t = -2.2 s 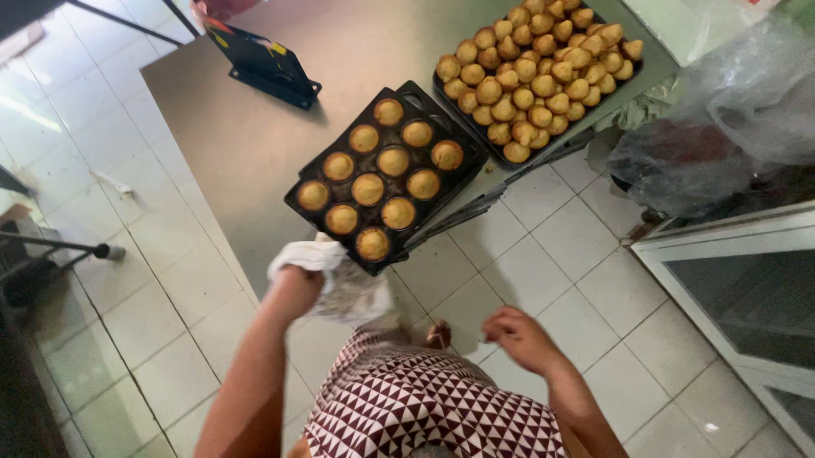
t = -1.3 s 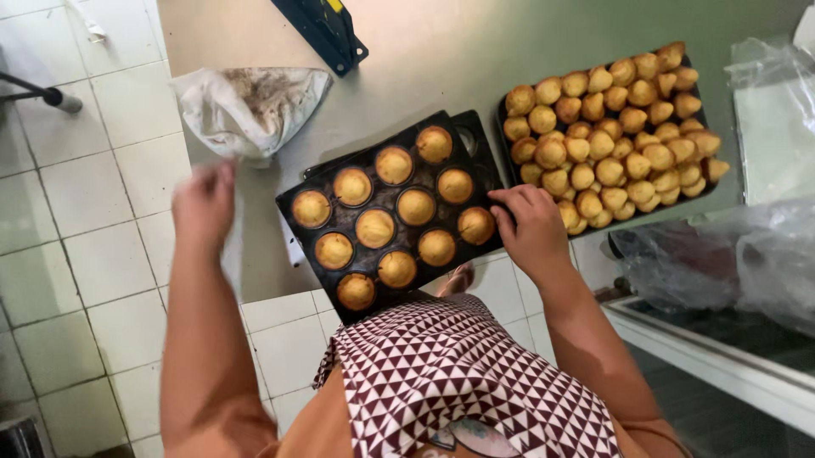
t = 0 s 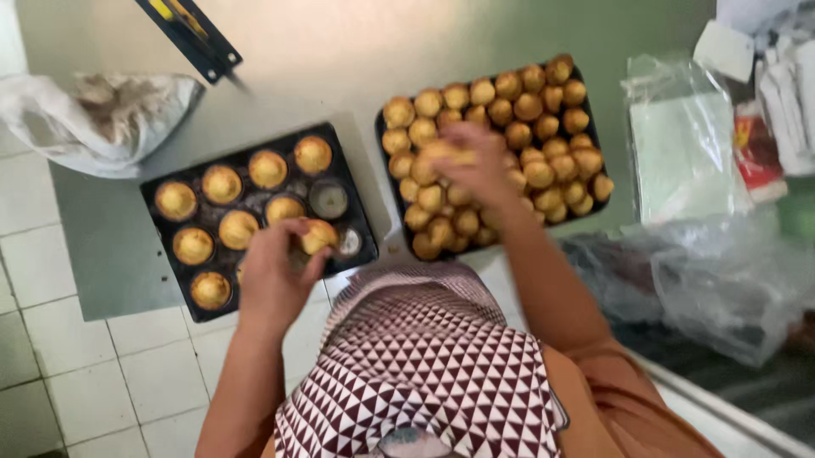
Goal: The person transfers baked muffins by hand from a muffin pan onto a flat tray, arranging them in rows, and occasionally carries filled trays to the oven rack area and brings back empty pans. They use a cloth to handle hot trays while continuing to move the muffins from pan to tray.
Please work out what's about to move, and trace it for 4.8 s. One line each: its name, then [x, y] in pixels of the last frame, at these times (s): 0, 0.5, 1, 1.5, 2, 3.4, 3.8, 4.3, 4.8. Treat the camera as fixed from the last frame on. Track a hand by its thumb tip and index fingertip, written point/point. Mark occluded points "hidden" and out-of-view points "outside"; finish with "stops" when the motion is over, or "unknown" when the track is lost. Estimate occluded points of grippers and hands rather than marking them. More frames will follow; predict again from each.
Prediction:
golden muffin: [267, 169] [267, 169] [267, 169] [267, 169] [267, 169] [267, 169] [267, 169] [330, 137] [572, 138]
golden muffin: [312, 154] [312, 154] [312, 154] [312, 154] [312, 154] [312, 154] [323, 141] [354, 135] hidden
golden muffin: [285, 212] [285, 212] [285, 212] [285, 212] [285, 212] hidden [306, 196] [295, 217] [412, 147]
golden muffin: [436, 158] [574, 126] hidden hidden hidden hidden hidden hidden hidden
golden muffin: [318, 237] [538, 139] [523, 148] hidden hidden hidden hidden hidden hidden
left hand: [328, 255]/[303, 233] [523, 162]/[521, 127] [498, 171]/[502, 134] [477, 174]/[483, 147] [504, 163]/[514, 135] [319, 200]/[297, 179] [328, 201]/[297, 181] [313, 223]/[287, 210] [416, 157]/[397, 134]
right hand: [431, 164]/[441, 135] [544, 144]/[554, 114] [524, 162]/[516, 129] [515, 163]/[509, 142] [527, 159]/[518, 132] [485, 112]/[494, 93] [327, 148]/[320, 112] [334, 150]/[327, 111] [559, 145]/[566, 128]

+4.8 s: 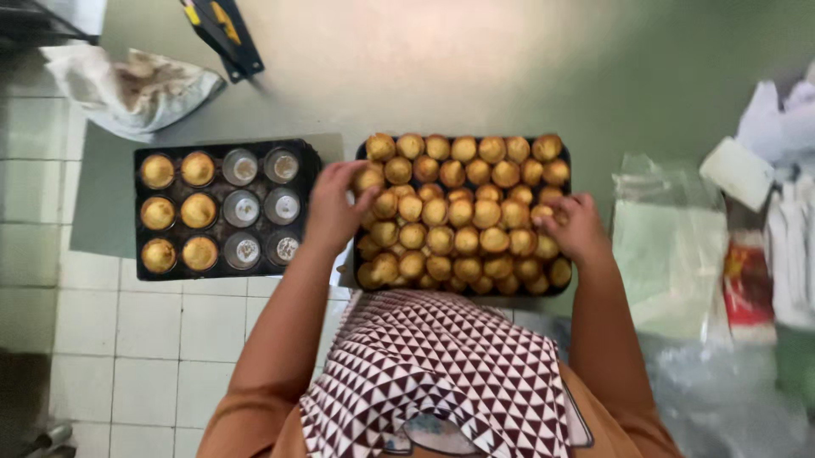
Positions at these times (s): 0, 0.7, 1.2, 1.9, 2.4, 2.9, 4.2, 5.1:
golden muffin: [158, 170] [158, 170] [158, 170] [158, 170] [158, 170] [158, 170] [195, 166] [571, 183]
golden muffin: [197, 168] [197, 168] [197, 168] [197, 168] [197, 168] [197, 168] [227, 167] hidden
golden muffin: [199, 210] [199, 210] [199, 210] [467, 165] hidden hidden hidden hidden
golden muffin: [158, 254] [158, 254] [158, 254] [158, 254] [158, 254] [158, 254] [153, 270] [523, 187]
golden muffin: [199, 253] [199, 253] [205, 244] [255, 234] [471, 168] [459, 186] hidden hidden
left hand: [375, 192]/[363, 166] [404, 180]/[392, 158] [232, 234]/[204, 219] [274, 241]/[246, 221] [462, 187]/[461, 151] [432, 183]/[445, 165] [188, 271]/[151, 260] [517, 196]/[523, 172]
right hand: [539, 218]/[551, 203] [404, 186]/[412, 160] [276, 185]/[260, 173] [461, 168]/[485, 140] [477, 173]/[479, 152] [472, 179]/[473, 177] [235, 180]/[235, 145] [543, 191]/[568, 165]

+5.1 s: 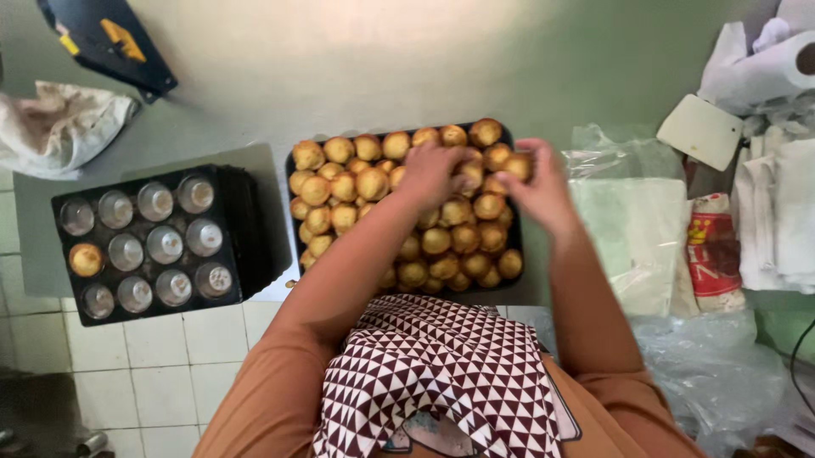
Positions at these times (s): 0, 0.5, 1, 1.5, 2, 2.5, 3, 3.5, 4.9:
stained white cloth: [57, 127] [57, 127] [57, 127] [57, 127] [57, 127] [83, 119] outside [54, 309] outside
golden muffin: [517, 167] [485, 176] hidden hidden hidden hidden hidden hidden hidden
golden muffin: [85, 260] [85, 260] [85, 260] [176, 253] [343, 159] hidden hidden hidden hidden
left hand: [470, 182]/[474, 155] [461, 180]/[462, 154] [173, 218]/[147, 203] [218, 250]/[189, 239] [166, 246]/[127, 227] [72, 108]/[17, 122] outside [62, 348]/[77, 332] outside
right hand: [498, 173]/[520, 142] [477, 186]/[486, 160] [470, 137]/[472, 124] [208, 260]/[186, 221] [358, 144]/[360, 137] [418, 156]/[421, 138] [158, 178]/[154, 146] [41, 317]/[51, 302] outside

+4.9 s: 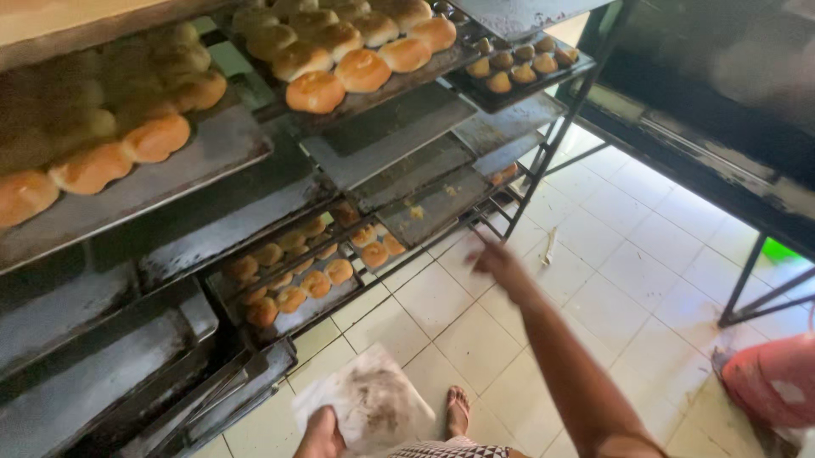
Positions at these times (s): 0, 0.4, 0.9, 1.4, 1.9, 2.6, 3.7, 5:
stained white cloth: [367, 405] [407, 349] [476, 212] [493, 166] [514, 217] outside outside outside
black twelve-cup muffin pan: [522, 66] [522, 66] [519, 66] [524, 82] [547, 138] outside outside outside
golden muffin: [567, 56] [567, 56] [567, 56] [583, 64] [628, 132] outside outside outside
left hand: [343, 388]/[351, 386] [388, 341]/[402, 331] [458, 207]/[472, 195] [494, 158]/[502, 147] [501, 206]/[504, 197] outside outside outside
right hand: [477, 248]/[472, 230] [504, 97]/[500, 101] [502, 101]/[496, 105] [539, 129]/[533, 131] [562, 311]/[553, 301] outside outside outside

